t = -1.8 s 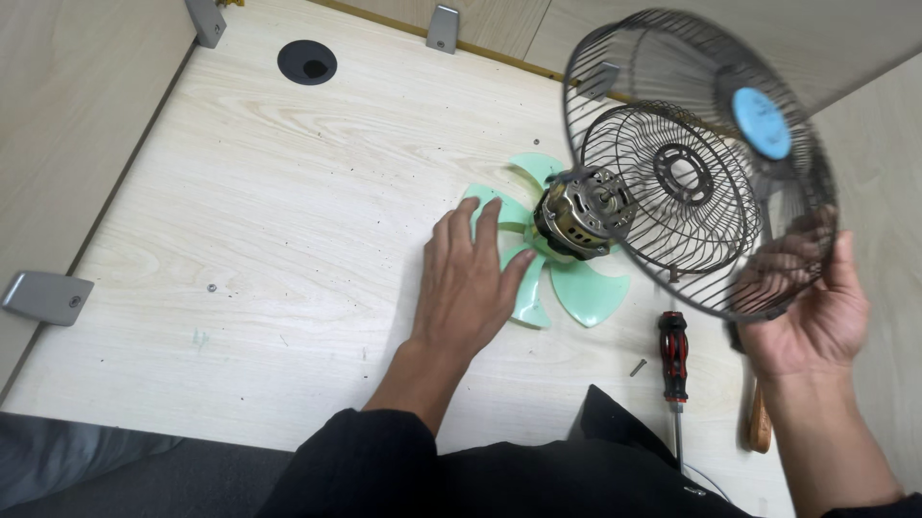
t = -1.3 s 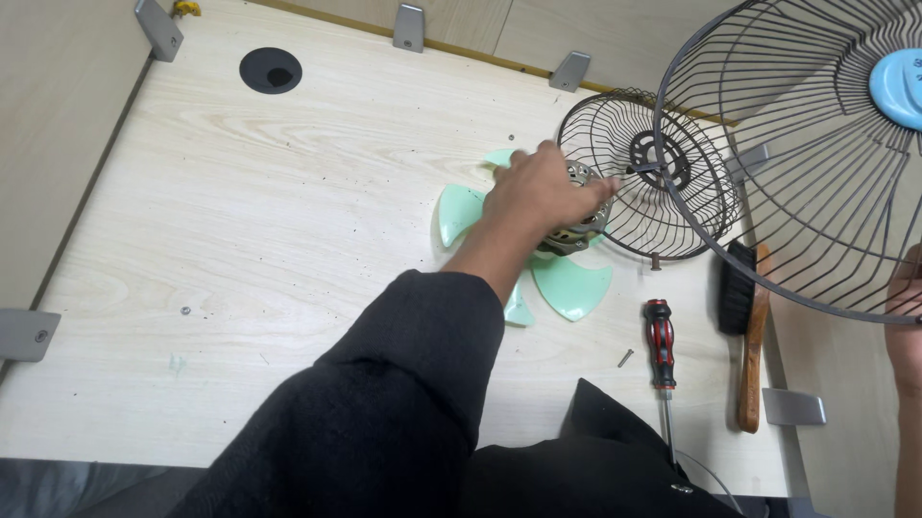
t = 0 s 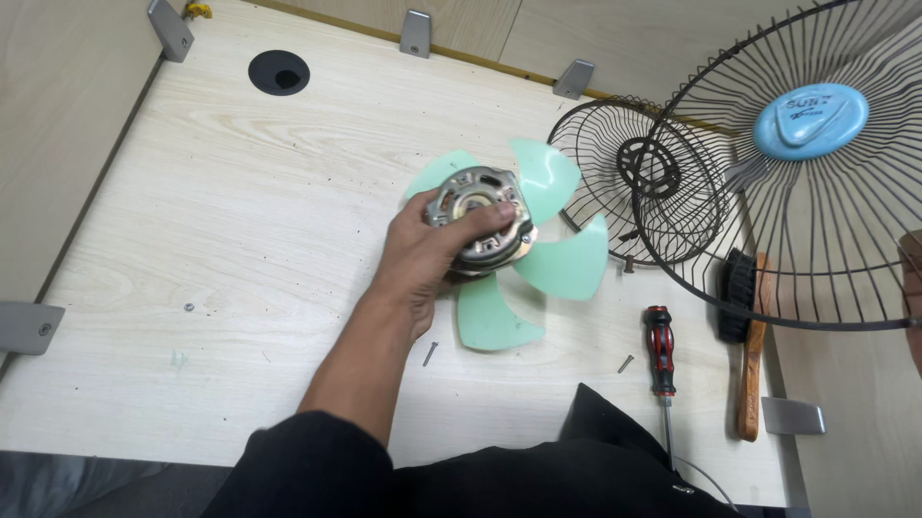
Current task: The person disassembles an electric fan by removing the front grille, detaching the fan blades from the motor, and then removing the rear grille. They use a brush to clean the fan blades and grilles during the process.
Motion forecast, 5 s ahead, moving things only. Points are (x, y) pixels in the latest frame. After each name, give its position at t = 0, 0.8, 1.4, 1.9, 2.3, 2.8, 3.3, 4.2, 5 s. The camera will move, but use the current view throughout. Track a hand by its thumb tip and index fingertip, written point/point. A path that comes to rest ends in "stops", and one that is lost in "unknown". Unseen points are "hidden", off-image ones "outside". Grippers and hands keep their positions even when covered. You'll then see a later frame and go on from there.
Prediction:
wire fan grille with blue badge: (807, 158) (480, 213) (453, 266) stops
fan motor with green blades: (493, 230) (283, 138) (520, 159) (593, 216) (602, 242) (612, 244) (544, 233) (520, 225) (507, 216)
left hand: (506, 215)/(465, 198) (63, 219)/(222, 103) (365, 180)/(483, 141) (452, 183)/(561, 201) (476, 182)/(557, 215) (507, 199)/(526, 233) (454, 195)/(491, 228) (474, 214)/(469, 233) (388, 223)/(381, 219)
right hand: (911, 266)/(893, 271) (509, 331)/(495, 307) (525, 359)/(520, 289) (646, 234)/(629, 225) (641, 268)/(588, 255) (665, 259)/(614, 257) (575, 229)/(583, 245) (530, 221)/(582, 228) (516, 228)/(570, 226)

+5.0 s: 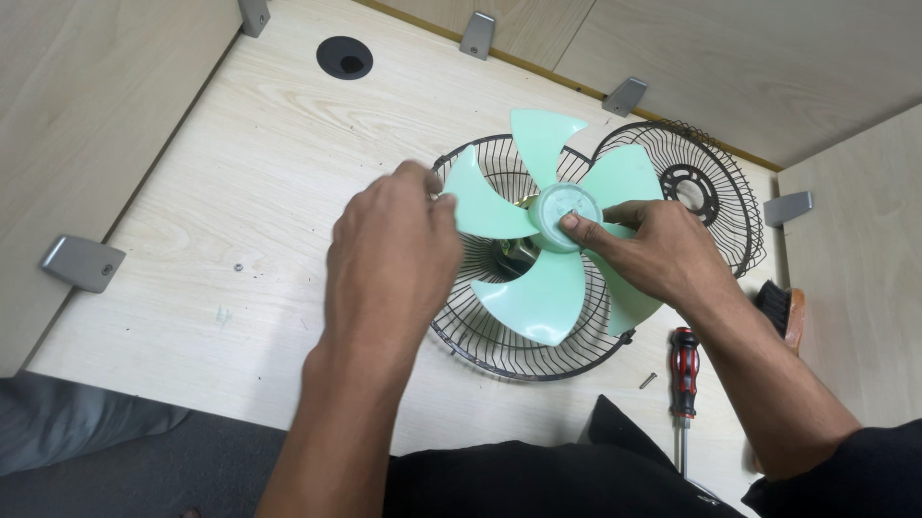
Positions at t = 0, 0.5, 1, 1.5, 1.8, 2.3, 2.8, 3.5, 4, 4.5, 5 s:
wire fan grille with open centre ring: (686, 196) (686, 196) (686, 196) (734, 165) (827, 134) (792, 120) (584, 212) (568, 218) (569, 215) stops
left hand: (452, 218)/(440, 213) (563, 222)/(557, 202) (552, 222)/(557, 218) (561, 221)/(561, 201) (563, 222)/(563, 199) (488, 69)/(507, 94) (451, 184)/(424, 182) (446, 196)/(415, 195) (445, 198)/(421, 195) (439, 200)/(418, 193) (471, 194)/(404, 191)
right hand: (566, 234)/(613, 237) (750, 202)/(754, 229) (705, 257)/(711, 289) (829, 191)/(803, 194) (920, 188)/(899, 183) outside/(906, 278) (703, 282)/(671, 274) (675, 283)/(668, 306) (684, 277)/(669, 298) (677, 275)/(673, 287) (674, 282)/(664, 294)

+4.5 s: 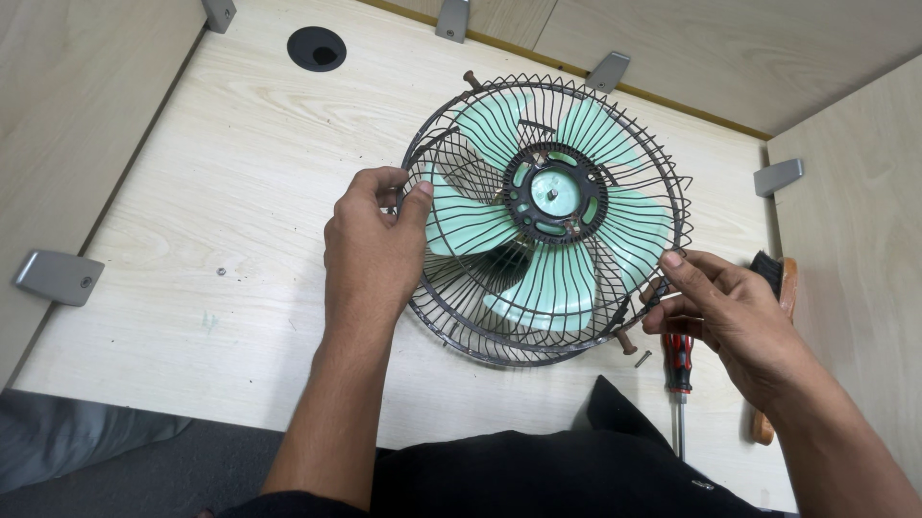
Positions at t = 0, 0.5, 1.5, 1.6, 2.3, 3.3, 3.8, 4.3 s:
wire fan grille with open centre ring: (553, 199) (550, 202) (543, 200) (548, 202) (544, 199) (587, 146) (792, 76) hidden
wooden brush with black bristles: (778, 302) (778, 302) (765, 331) (769, 329) (759, 313) (750, 331) stops
left hand: (422, 194)/(402, 188) (455, 187)/(388, 186) (407, 166)/(434, 197) (387, 170)/(433, 195) (375, 179)/(423, 198) (428, 49)/(486, 103) outside/(807, 9) outside
right hand: (668, 261)/(666, 272) (665, 268)/(657, 280) (741, 388)/(762, 392) (750, 380)/(759, 394) (751, 368)/(772, 372) (741, 312)/(834, 269) (817, 237)/outside unknown

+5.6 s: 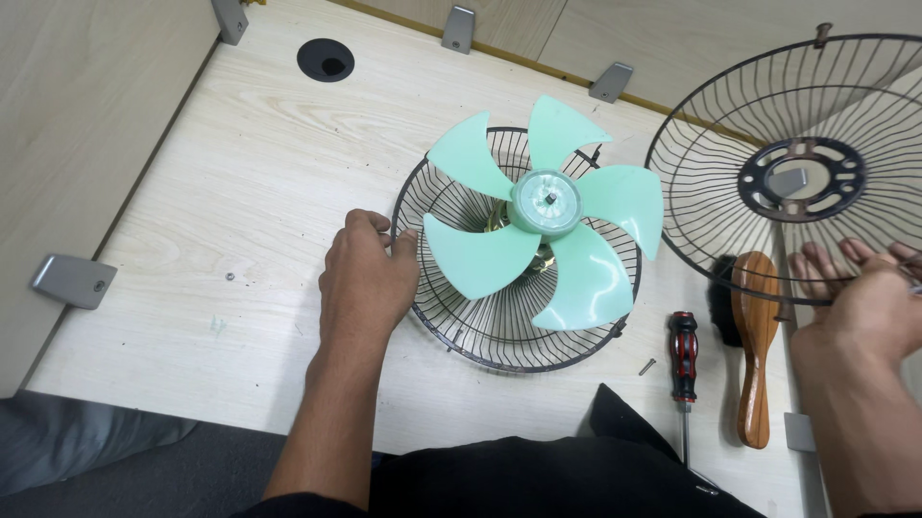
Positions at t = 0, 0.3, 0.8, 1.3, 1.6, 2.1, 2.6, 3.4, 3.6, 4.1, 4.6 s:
wire fan grille with blue badge: (516, 255) (517, 253) (486, 256) stops
fan motor with green blades: (543, 206) (542, 205) (507, 209) (501, 213) (501, 213) (501, 213) (498, 208) (504, 199) (497, 190) (466, 183) (424, 181)
wire fan grille with open centre ring: (801, 177) (737, 175) (670, 179) (637, 185) stops
wooden brush with black bristles: (752, 331) (752, 331) (752, 331) (752, 331) (752, 331) (752, 319) (652, 236) (659, 251) (636, 250) (577, 266) (567, 252)
left hand: (408, 236)/(378, 231) (410, 259)/(392, 250) (379, 293)/(373, 288) (352, 279)/(331, 267) (386, 225)/(368, 234) (474, 202)/(412, 155) (523, 246)/(496, 177) (529, 229)/(496, 165) (524, 217)/(486, 148) (492, 198)/(436, 145) (447, 186)/(396, 160)
right hand: (878, 265)/(890, 254) (800, 249)/(820, 240) (730, 248)/(723, 243) (675, 253)/(668, 266) (755, 277)/(777, 294) (735, 366)/(762, 386) (715, 296)/(717, 313) (703, 306)/(697, 339) (682, 305)/(674, 337) (601, 293)/(602, 333) (614, 310)/(638, 316)

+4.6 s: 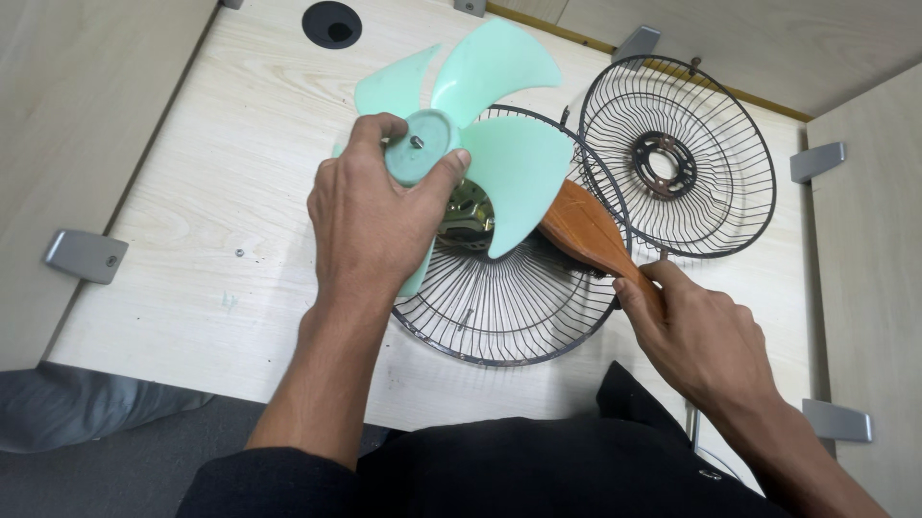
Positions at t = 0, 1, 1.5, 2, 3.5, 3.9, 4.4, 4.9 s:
fan motor with green blades: (431, 158) (465, 174) (470, 167) (465, 166) stops
wooden brush with black bristles: (591, 237) (612, 214) (612, 249) (619, 214) (606, 223) (604, 237) (617, 226) (609, 204)
left hand: (456, 163)/(401, 135) (492, 195)/(435, 154) (507, 188)/(483, 132) (528, 189)/(485, 127) (569, 210)/(487, 131) stops
right hand: (632, 293)/(657, 299) (643, 268)/(664, 267) (644, 297)/(666, 298) (644, 264)/(670, 263) (610, 266)/(635, 224) (615, 305)/(650, 256) (642, 283)/(651, 240) (629, 265)/(640, 220)

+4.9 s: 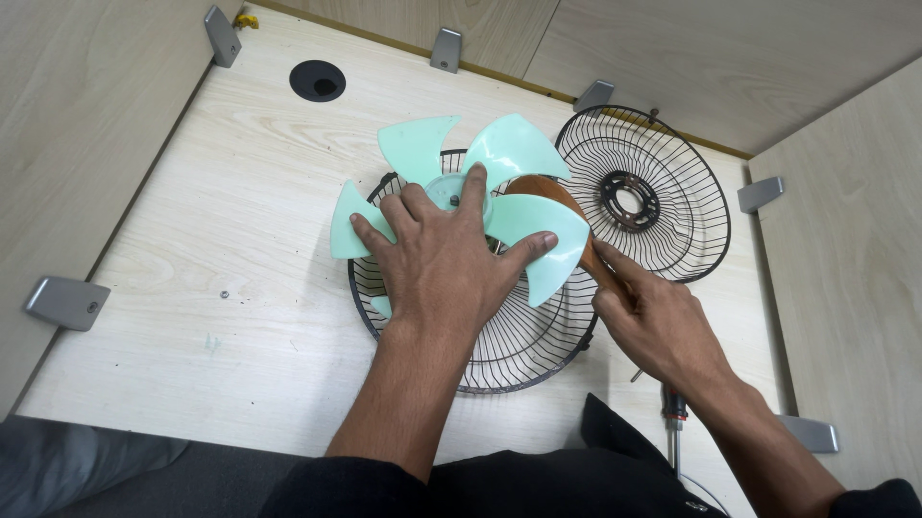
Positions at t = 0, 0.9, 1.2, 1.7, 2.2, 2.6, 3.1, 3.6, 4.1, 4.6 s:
fan motor with green blades: (457, 207) (459, 210) (456, 210) (465, 203) (485, 210) (489, 208) (495, 204) (496, 209) (504, 208) (511, 208)
wooden brush with black bristles: (585, 242) (581, 267) (586, 258) (599, 267) (611, 258) (605, 291) (635, 255) (605, 262) (615, 241) (636, 271)
left hand: (551, 242)/(473, 179) (551, 242)/(472, 181) (549, 242)/(471, 183) (560, 243)/(484, 178) (559, 261)/(512, 180) (553, 261)/(518, 178) (537, 259)/(503, 170) (492, 262)/(491, 176) (504, 260)/(501, 175) (507, 257)/(506, 174)
right hand: (606, 297)/(613, 255) (594, 332)/(618, 291) (613, 321)/(620, 282) (633, 326)/(630, 287) (661, 338)/(658, 298) (641, 341)/(635, 303) (694, 349)/(682, 304) (636, 320)/(637, 288) (654, 303)/(653, 267) (712, 334)/(708, 308)

